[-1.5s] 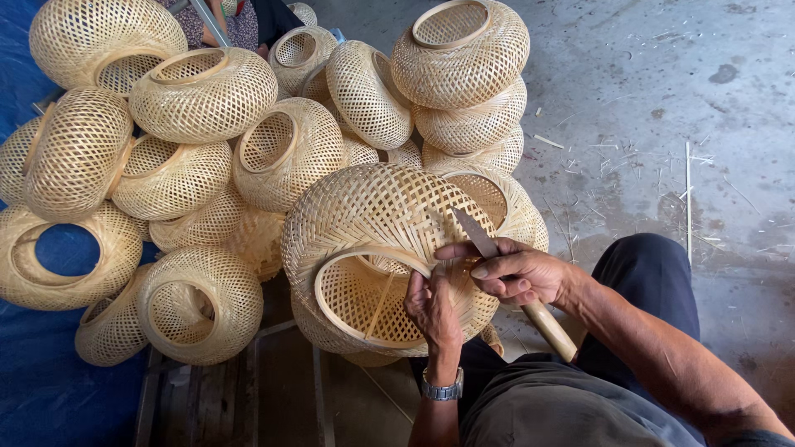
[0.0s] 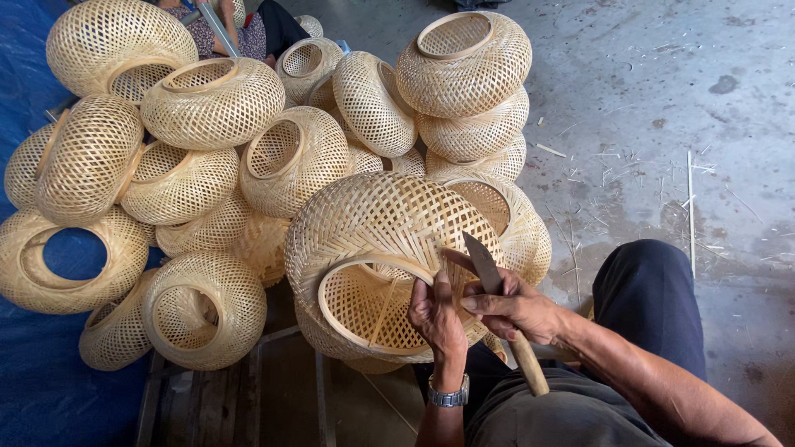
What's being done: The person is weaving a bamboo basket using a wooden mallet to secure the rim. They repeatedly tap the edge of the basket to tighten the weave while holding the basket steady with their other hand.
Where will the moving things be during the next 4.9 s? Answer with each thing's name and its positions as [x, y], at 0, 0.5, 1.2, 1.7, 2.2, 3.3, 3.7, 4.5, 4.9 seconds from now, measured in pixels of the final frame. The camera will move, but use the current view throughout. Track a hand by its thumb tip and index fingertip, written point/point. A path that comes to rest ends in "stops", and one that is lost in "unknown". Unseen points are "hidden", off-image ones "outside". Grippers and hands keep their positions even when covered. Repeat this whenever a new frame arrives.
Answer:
knife with wooden handle: [504, 313] [506, 322] [515, 266] [517, 268] [517, 271] [539, 278] [532, 283] [533, 277] [506, 305]
left hand: [440, 277]/[443, 266] [438, 279]/[441, 267] [430, 279]/[433, 274] [428, 281]/[439, 292] [430, 268]/[425, 263] [450, 274]/[449, 263] [451, 280]/[453, 273] [446, 283]/[446, 277] [442, 282]/[443, 269]
right hand: [471, 305]/[455, 269] [476, 303]/[447, 264] [469, 254]/[477, 212] [471, 261]/[482, 222] [473, 264]/[484, 222] [491, 275]/[503, 220] [497, 265]/[503, 224] [487, 276]/[481, 243] [477, 296]/[451, 275]

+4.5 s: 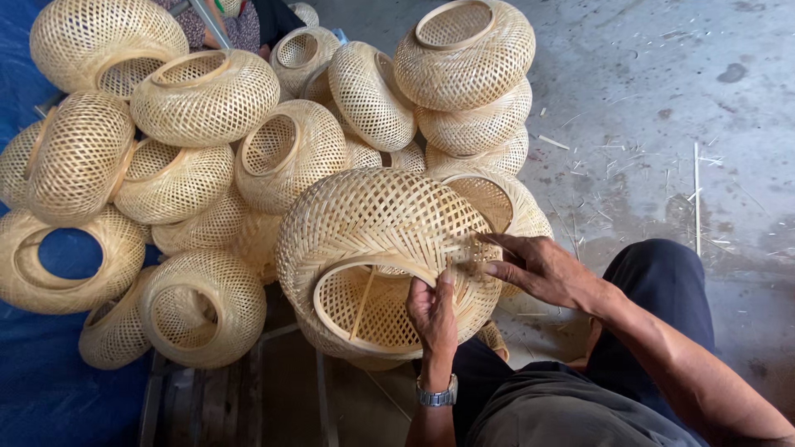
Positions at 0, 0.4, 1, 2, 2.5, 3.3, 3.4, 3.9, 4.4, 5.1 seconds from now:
knife with wooden handle: [534, 271] [506, 298] [536, 263] [532, 259] [525, 310] [527, 308] [526, 308] [528, 313] [527, 319] [528, 306]
left hand: [446, 275]/[446, 269] [442, 275]/[443, 262] [432, 272]/[433, 263] [436, 274]/[431, 268] [446, 276]/[430, 260] [451, 273]/[439, 267] [451, 273]/[440, 268] [447, 276]/[437, 269] [439, 279]/[430, 268] [430, 285]/[422, 271]
right hand: [488, 269]/[482, 235] [477, 290]/[451, 268] [493, 255]/[484, 232] [478, 269]/[464, 224] [478, 293]/[481, 294] [477, 293]/[486, 289] [478, 292]/[481, 283] [476, 271]/[488, 301] [472, 282]/[488, 312] [482, 294]/[481, 290]

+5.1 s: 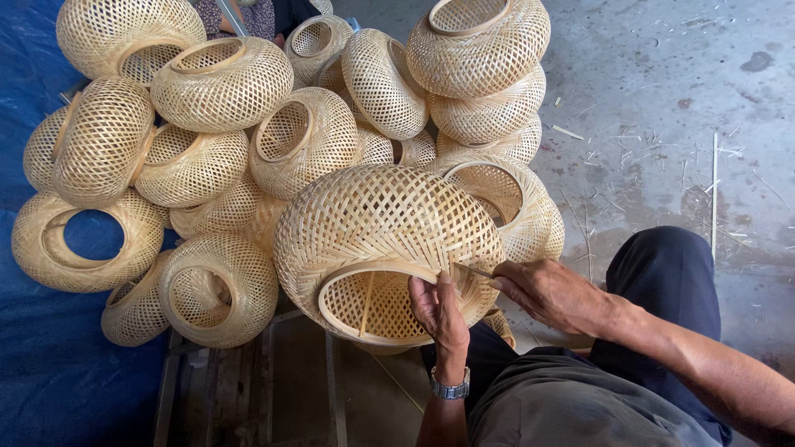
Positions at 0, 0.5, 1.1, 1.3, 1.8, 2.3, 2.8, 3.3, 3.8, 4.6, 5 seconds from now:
round woven bamboo basket: [388, 256] [389, 258] [388, 259] [388, 260] [387, 259] [390, 261] [385, 260] [388, 260] [390, 258] [403, 250] [409, 246]
knife with wooden handle: [542, 300] [548, 303] [546, 300] [546, 303] [545, 306] [548, 303] [549, 303] [538, 273] [520, 273] [496, 221] [496, 221]
right hand: [495, 288]/[494, 283] [501, 293]/[509, 288] [504, 292]/[504, 271] [510, 296]/[499, 272] [498, 300]/[499, 281] [507, 296]/[497, 281] [504, 294]/[501, 284] [486, 288]/[480, 251] [473, 292]/[439, 257] [457, 269]/[431, 259] [453, 266]/[449, 253]

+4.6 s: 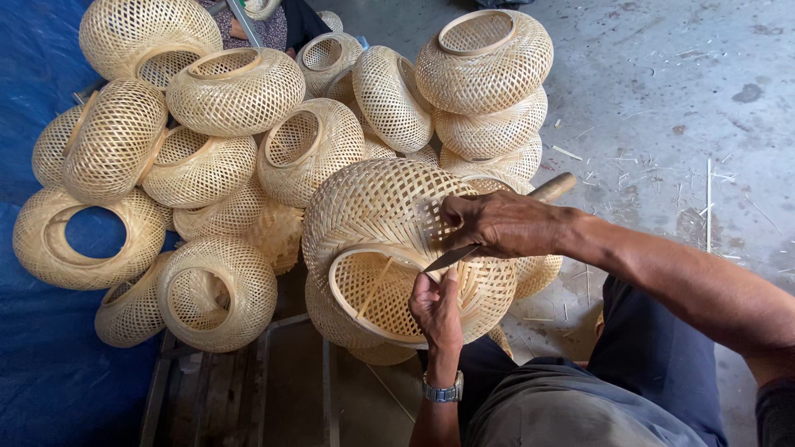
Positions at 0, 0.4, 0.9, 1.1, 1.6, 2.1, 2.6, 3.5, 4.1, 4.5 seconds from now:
knife with wooden handle: [499, 223] [499, 225] [502, 230] [505, 229] [526, 259] [522, 262] [524, 265] [533, 267] [520, 258] [558, 218]
left hand: [450, 274]/[452, 272] [453, 274]/[452, 272] [449, 271]/[450, 271] [439, 267]/[445, 278] [430, 264]/[437, 266] [457, 274]/[434, 254] [433, 263]/[438, 270] [409, 256]/[400, 238] [412, 268]/[400, 244] [407, 274]/[391, 246]
right hand: [461, 269]/[436, 259] [457, 266]/[453, 254] [462, 266]/[462, 257] [462, 253]/[442, 246] [478, 266]/[485, 206] [469, 266]/[480, 206] [468, 273]/[480, 212] [482, 271]/[470, 237] [455, 269]/[430, 230] [508, 182]/[508, 148]

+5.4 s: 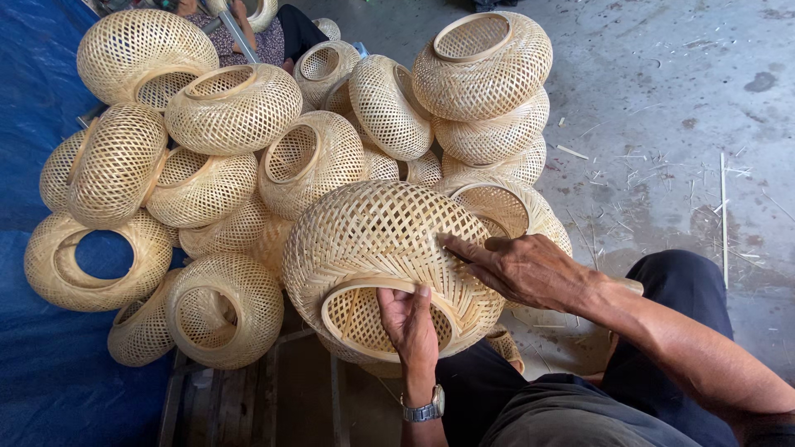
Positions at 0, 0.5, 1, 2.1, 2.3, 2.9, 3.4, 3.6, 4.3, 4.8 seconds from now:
knife with wooden handle: [542, 267] [559, 241] [531, 279] [509, 317] [509, 316] [510, 333] [511, 301] [511, 297] [517, 315] [515, 312]
left hand: [423, 288]/[392, 261] [412, 293]/[391, 263] [424, 288]/[387, 261] [429, 284]/[403, 259] [431, 284]/[405, 259] [432, 286]/[406, 261] [427, 288]/[408, 263] stops
right hand: [470, 276]/[447, 237] [505, 225]/[492, 191] [475, 276]/[470, 236] [459, 304]/[464, 288] [460, 303]/[454, 274] [462, 281]/[456, 296] [464, 269]/[457, 293] [458, 277]/[450, 284] [459, 298]/[455, 284] [459, 292]/[450, 274]

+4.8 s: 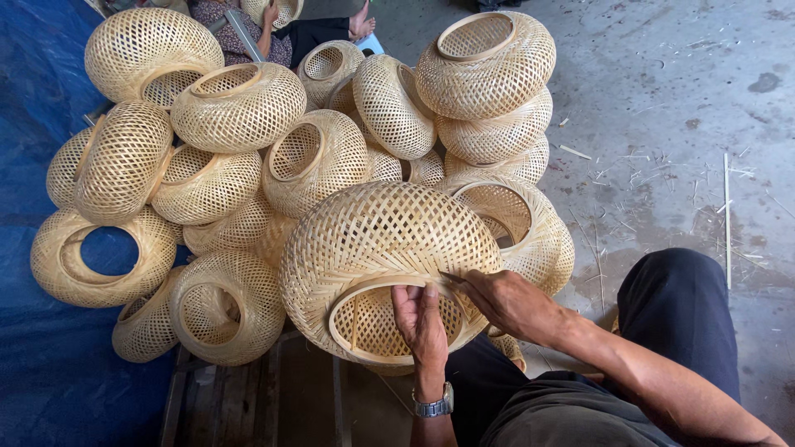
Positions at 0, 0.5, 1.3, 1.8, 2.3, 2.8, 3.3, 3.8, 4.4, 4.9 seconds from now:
round woven bamboo basket: [391, 273] [398, 269] [406, 261] [382, 276] [382, 280] [385, 279] [383, 284] [383, 285] [384, 278] [393, 272]
knife with wooden handle: [519, 310] [537, 267] [542, 269] [510, 299] [500, 302] [524, 270] [498, 307] [499, 305] [542, 284] [533, 247]
left hand: [429, 287]/[414, 265] [425, 275]/[407, 257] [389, 263]/[387, 254] [404, 266]/[396, 251] [410, 269]/[405, 253] [408, 271]/[396, 255] [412, 274]/[404, 257] [410, 276]/[402, 258] [412, 273]/[391, 254] [409, 276]/[397, 253]
right hand: [463, 289]/[454, 272] [488, 250]/[502, 203] [495, 238]/[500, 205] [461, 282]/[453, 239] [444, 280]/[435, 238] [471, 243]/[463, 212] [450, 286]/[437, 241] [447, 285]/[433, 243] [497, 239]/[496, 205] [469, 271]/[441, 225]

